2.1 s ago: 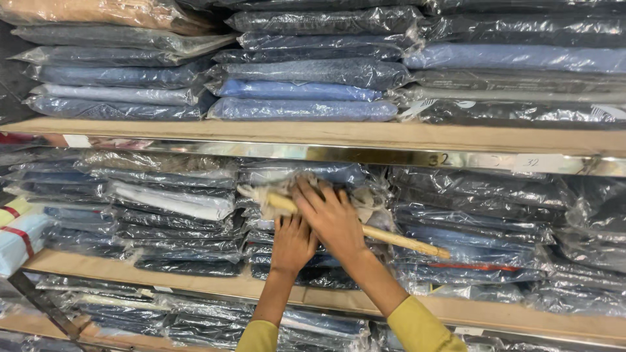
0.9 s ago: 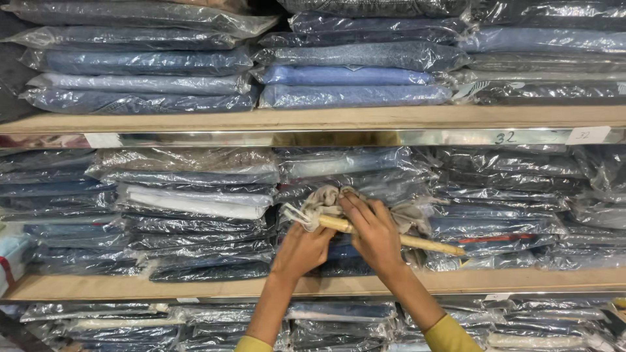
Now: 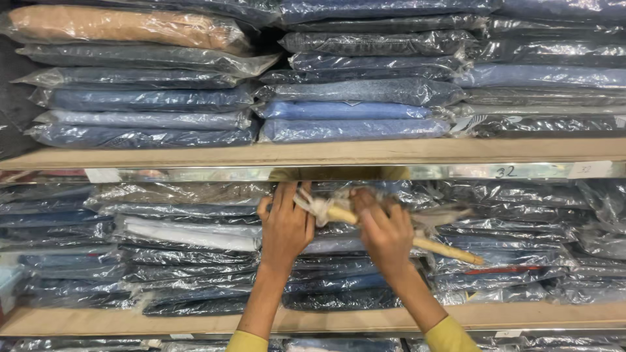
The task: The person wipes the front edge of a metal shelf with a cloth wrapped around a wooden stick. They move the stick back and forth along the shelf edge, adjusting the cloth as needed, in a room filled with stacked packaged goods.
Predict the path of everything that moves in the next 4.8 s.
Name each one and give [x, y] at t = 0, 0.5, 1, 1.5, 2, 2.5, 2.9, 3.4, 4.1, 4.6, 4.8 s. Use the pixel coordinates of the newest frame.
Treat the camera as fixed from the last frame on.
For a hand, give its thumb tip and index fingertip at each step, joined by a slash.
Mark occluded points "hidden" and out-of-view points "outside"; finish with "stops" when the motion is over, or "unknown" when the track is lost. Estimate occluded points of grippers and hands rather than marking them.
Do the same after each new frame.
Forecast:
wooden stick duster with beige cloth: [386, 230] [439, 231] [478, 241] [498, 254] [518, 237] [512, 231] [465, 227] [471, 236] [529, 249] [514, 245] [549, 254]
left hand: [311, 208]/[306, 186] [315, 204]/[311, 177] [313, 211]/[305, 180] [409, 220]/[433, 197] [416, 208]/[434, 182] [414, 206]/[426, 183] [412, 208]/[414, 189] [412, 211]/[411, 193] [415, 204]/[425, 180] stops
right hand: [367, 209]/[356, 194] [400, 207]/[394, 191] [420, 246]/[409, 229] [457, 252]/[445, 232] [494, 219]/[488, 193] [493, 215]/[490, 181] [456, 224]/[453, 189] [459, 221]/[460, 190] [524, 218]/[543, 206] [505, 227]/[528, 194] [553, 225]/[596, 208]

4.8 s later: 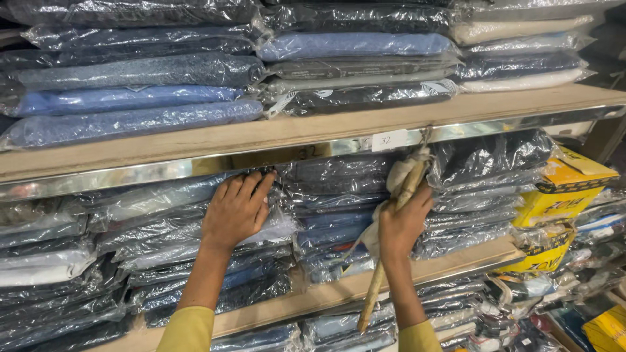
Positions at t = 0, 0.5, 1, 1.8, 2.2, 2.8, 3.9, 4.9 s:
wooden stick duster with beige cloth: [393, 227] [379, 237] [387, 234] [361, 232] [336, 229] [392, 241] [525, 210] [488, 190]
left hand: [265, 200]/[270, 174] [262, 200]/[267, 173] [260, 202]/[266, 174] [264, 209]/[271, 181] [266, 206]/[273, 181] [276, 199]/[277, 178] [478, 184]/[474, 159] [469, 165]/[469, 147]
right hand: [394, 198]/[423, 177] [378, 200]/[407, 171] [374, 208]/[396, 177] [355, 212]/[363, 173] [333, 225]/[322, 183] [385, 208]/[414, 173] [516, 188]/[546, 172] [476, 179]/[495, 152]

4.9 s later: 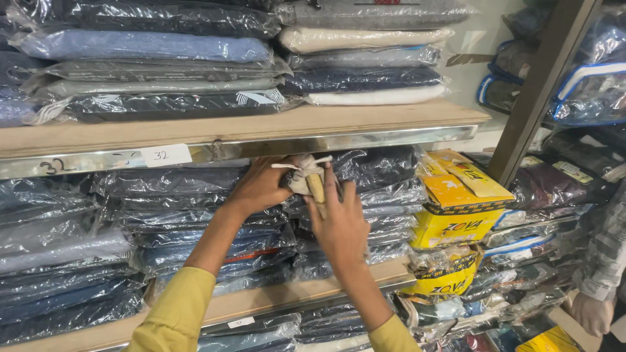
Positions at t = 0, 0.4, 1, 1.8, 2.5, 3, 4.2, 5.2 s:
wooden stick duster with beige cloth: [325, 215] [363, 232] [334, 229] [320, 237] [318, 232] [302, 270] outside outside
left hand: [300, 186]/[304, 166] [313, 187]/[309, 177] [306, 184]/[302, 174] [304, 185]/[301, 173] [302, 182]/[298, 171] [305, 182]/[301, 172] [232, 74]/[235, 18] [234, 64]/outside
right hand: [315, 201]/[334, 173] [364, 194]/[398, 178] [355, 203]/[396, 197] [338, 212]/[375, 216] [345, 205]/[386, 208] [322, 225]/[352, 215] outside outside

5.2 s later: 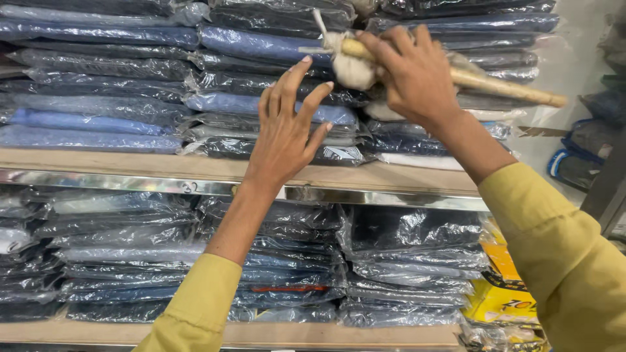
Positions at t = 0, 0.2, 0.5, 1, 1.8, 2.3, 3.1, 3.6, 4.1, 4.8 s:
wooden stick duster with beige cloth: [435, 70] [414, 146] [438, 167] [409, 170] [226, 156] [383, 183] [51, 198] [122, 211] [281, 163] [388, 154]
left hand: [332, 126]/[329, 84] [341, 142]/[341, 101] [368, 160]/[371, 128] [329, 167]/[314, 156] [125, 145]/[112, 132] [355, 181]/[332, 161] [39, 135]/[36, 139] [47, 107]/[66, 137] [214, 123]/[205, 147] [324, 152]/[323, 147]
right hand: [377, 80]/[359, 48] [359, 144]/[342, 109] [416, 171]/[398, 135] [337, 168]/[334, 150] [136, 179]/[130, 135] [358, 184]/[359, 164] [43, 199]/[51, 135] [81, 238]/[78, 159] [251, 177]/[225, 140] [330, 168]/[327, 147]

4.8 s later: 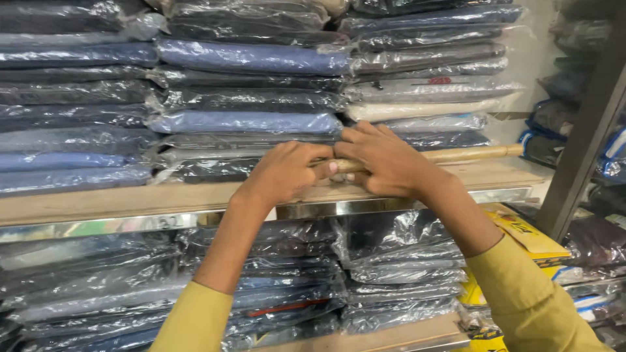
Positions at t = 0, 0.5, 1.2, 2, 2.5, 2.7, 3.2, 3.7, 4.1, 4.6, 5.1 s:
wooden stick duster with beige cloth: [406, 161] [557, 161] [448, 171] [244, 186] [194, 191] [221, 223] [74, 194] [183, 194] [333, 183] [352, 180] [520, 163]
left hand: [343, 166]/[337, 159] [481, 164]/[476, 144] [388, 155]/[376, 155] [133, 169]/[132, 166] [126, 173]/[117, 181] [177, 192]/[156, 181] outside [65, 164]/[71, 181] [270, 158]/[258, 172] [262, 156]/[255, 170] [469, 152]/[435, 159]
right hand: [350, 180]/[343, 159] [506, 164]/[488, 148] [403, 174]/[398, 159] [139, 181]/[158, 177] [148, 197]/[138, 176] [183, 177]/[185, 168] outside [88, 220]/[83, 176] [285, 171]/[280, 159] [294, 185]/[291, 159] [488, 153]/[474, 148]

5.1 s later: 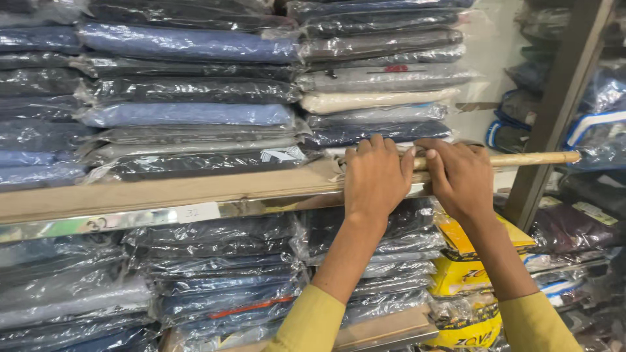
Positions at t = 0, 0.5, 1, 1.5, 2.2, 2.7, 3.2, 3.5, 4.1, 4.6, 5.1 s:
wooden stick duster with beige cloth: [458, 160] [424, 170] [315, 182] [243, 199] outside outside outside [15, 211] [164, 193] [330, 169] [187, 189]
left hand: [411, 148]/[381, 155] [372, 174]/[345, 166] [264, 171]/[239, 172] [197, 176]/[177, 182] outside outside outside outside [87, 171]/[86, 184] [286, 164]/[267, 172] [36, 182]/[38, 187]
right hand: [427, 150]/[416, 145] [388, 157]/[383, 155] [288, 185]/[283, 155] [206, 168]/[213, 164] outside outside outside outside/[1, 191] [138, 174]/[156, 180] [316, 146]/[318, 153] [85, 188]/[116, 186]

